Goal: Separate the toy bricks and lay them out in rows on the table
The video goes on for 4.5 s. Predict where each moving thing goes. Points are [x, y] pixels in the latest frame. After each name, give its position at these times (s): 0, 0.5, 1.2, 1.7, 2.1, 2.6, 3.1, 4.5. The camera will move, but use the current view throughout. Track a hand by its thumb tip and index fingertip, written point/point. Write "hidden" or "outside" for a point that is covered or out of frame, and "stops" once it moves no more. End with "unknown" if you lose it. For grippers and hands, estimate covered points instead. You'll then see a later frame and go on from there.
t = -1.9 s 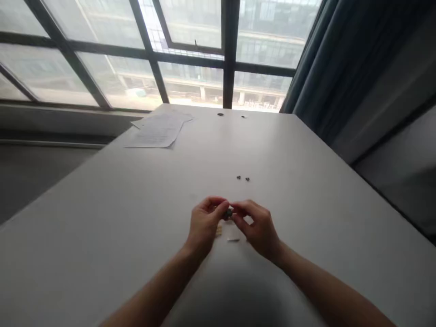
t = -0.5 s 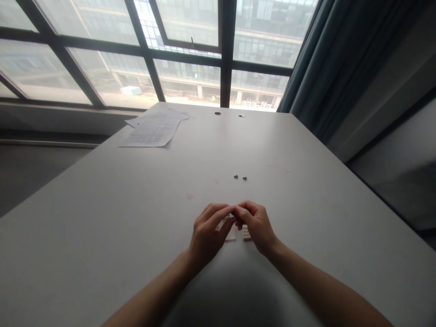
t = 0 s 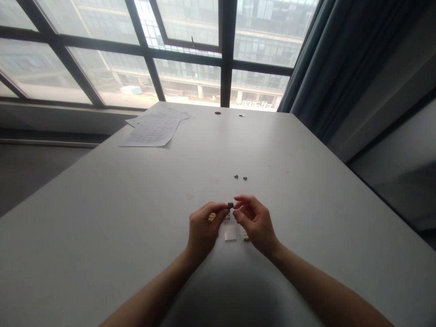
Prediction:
black square brick: [230, 205] [229, 210] [267, 216] [265, 228] stops
small dark connector piece: [236, 177] [236, 177] [236, 177] [236, 177] [236, 177] [236, 177] [239, 175] [240, 213]
small dark connector piece: [245, 178] [245, 178] [245, 178] [245, 178] [245, 178] [245, 176] [249, 174] [246, 218]
left hand: [227, 210]/[227, 210] [225, 208]/[228, 214] [220, 205]/[223, 214] [210, 204]/[213, 212] [214, 197]/[213, 196] [237, 178]/[236, 174] [237, 176]/[239, 177] [232, 218]/[237, 216]
right hand: [235, 212]/[235, 201] [231, 215]/[233, 211] [268, 219]/[269, 220] [267, 232]/[268, 225] [265, 216]/[264, 211] [244, 179]/[247, 178] [247, 177]/[246, 177] [243, 224]/[244, 214]

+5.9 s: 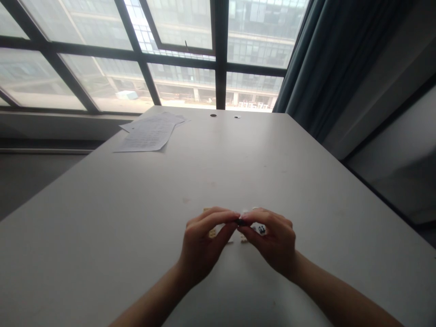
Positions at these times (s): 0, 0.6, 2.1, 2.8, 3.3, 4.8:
small dark connector piece: [239, 221] [236, 217] hidden hidden [282, 247] [271, 224]
small dark connector piece: [243, 223] [238, 222] hidden hidden [283, 250] [271, 227]
left hand: [234, 226]/[239, 219] [235, 220]/[232, 216] [252, 261]/[253, 263] [208, 230]/[206, 231] [194, 224]/[191, 223] [194, 224]/[192, 224]
right hand: [241, 229]/[242, 221] [239, 230]/[243, 224] [261, 264]/[255, 264] [280, 236]/[274, 234] [275, 224]/[270, 225] [273, 232]/[268, 223]

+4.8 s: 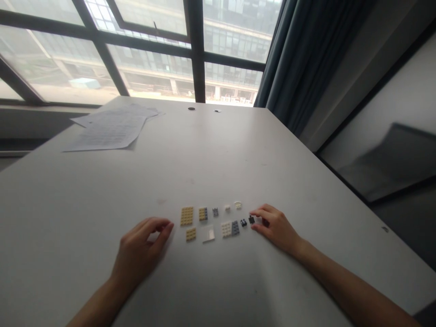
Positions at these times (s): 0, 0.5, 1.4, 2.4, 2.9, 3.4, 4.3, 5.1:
large tan plate: [187, 216] [187, 216] [187, 216] [187, 216] [187, 216] [187, 216] [183, 208] [184, 210]
left hand: [169, 228]/[168, 228] [170, 228]/[168, 227] [190, 223]/[195, 216] [189, 222]/[193, 215] [188, 222]/[192, 217] [188, 222]/[192, 214] [187, 210]/[187, 201] [186, 212]/[188, 206]
right hand: [254, 225]/[249, 216] [255, 223]/[250, 215] [243, 209]/[238, 203] [242, 208]/[238, 202] [247, 206]/[244, 201] [246, 205]/[241, 199] [241, 208]/[237, 206] [244, 203]/[240, 201]

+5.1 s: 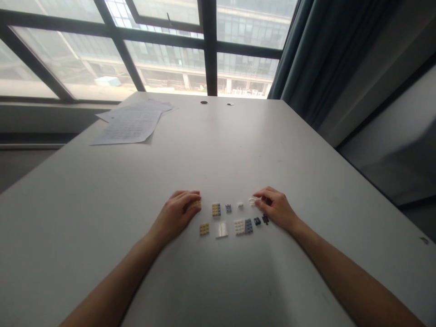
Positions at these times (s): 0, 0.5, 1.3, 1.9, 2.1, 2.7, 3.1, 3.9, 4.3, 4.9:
large tan plate: [198, 204] [198, 206] [203, 192] [255, 176] [263, 173] stops
tan and grey brick block: [217, 210] [217, 210] [217, 210] [217, 210] [217, 210] [217, 210] [215, 209] [237, 182] [264, 186] [266, 188]
small white brick: [240, 206] [240, 206] [240, 206] [240, 206] [240, 206] [240, 206] [240, 206] [266, 190] [278, 182] [281, 186]
small cream piece: [253, 202] [252, 202] [260, 190] [279, 178] [282, 175] [283, 175] [275, 178] [284, 176] stops
left hand: [199, 206]/[200, 200] [200, 208]/[201, 202] [206, 196]/[207, 188] [256, 178]/[259, 172] [263, 178]/[265, 170] [257, 172]/[256, 163] [215, 218]/[218, 204] [240, 186]/[242, 179] [262, 191]/[267, 184] [254, 190]/[255, 180]
right hand: [258, 200]/[253, 198] [257, 200]/[254, 197] [263, 192]/[259, 193] [283, 179]/[278, 179] [286, 177]/[281, 176] [287, 176]/[285, 173] [277, 180]/[274, 177] [238, 206]/[237, 210] [282, 184]/[277, 182] [286, 184]/[282, 175]

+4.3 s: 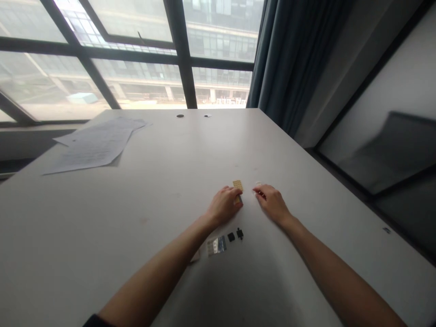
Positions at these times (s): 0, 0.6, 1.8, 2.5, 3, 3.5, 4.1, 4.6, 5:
small grey brick: [201, 228] [201, 228] [201, 228] [223, 220] [222, 220] [245, 207] [267, 195] stops
left hand: [239, 203]/[243, 195] [227, 205]/[227, 194] [214, 218]/[213, 209] [167, 242]/[169, 238] [168, 245]/[171, 241] [168, 245]/[171, 242] [168, 244]/[171, 243] [175, 262]/[180, 249] [175, 257]/[181, 251]
right hand: [258, 193]/[253, 192] [261, 194]/[256, 185] [232, 222]/[224, 216] [227, 223]/[222, 219] [224, 225]/[220, 220] [259, 196]/[257, 194] [267, 197]/[265, 195] [270, 200]/[268, 196] [271, 202]/[268, 201]

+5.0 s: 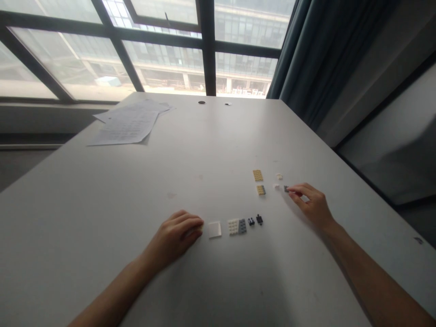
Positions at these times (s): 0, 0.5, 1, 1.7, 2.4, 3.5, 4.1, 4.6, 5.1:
black square brick: [251, 221] [251, 221] [251, 221] [251, 221] [251, 221] [251, 220] [282, 203] [279, 201] [279, 201]
small dark connector piece: [259, 218] [259, 218] [259, 219] [260, 219] [267, 222] [288, 196] stops
small dark connector piece: [260, 222] [260, 222] [260, 222] [260, 222] [268, 224] [289, 199] stops
small tan plate: [201, 229] [237, 203] [249, 204] [264, 204] stops
left hand: [199, 230]/[204, 226] [238, 205]/[239, 204] [265, 204]/[269, 206] [198, 223]/[200, 220] [199, 226]/[201, 225] [205, 235]/[209, 223] [204, 232]/[206, 228] stops
right hand: [292, 193]/[288, 192] [289, 194]/[284, 193] [290, 192]/[285, 191] [262, 228]/[254, 216] [271, 228]/[264, 224] [257, 223]/[250, 217] [285, 204]/[281, 205] [247, 234]/[241, 218] [238, 234]/[233, 221]

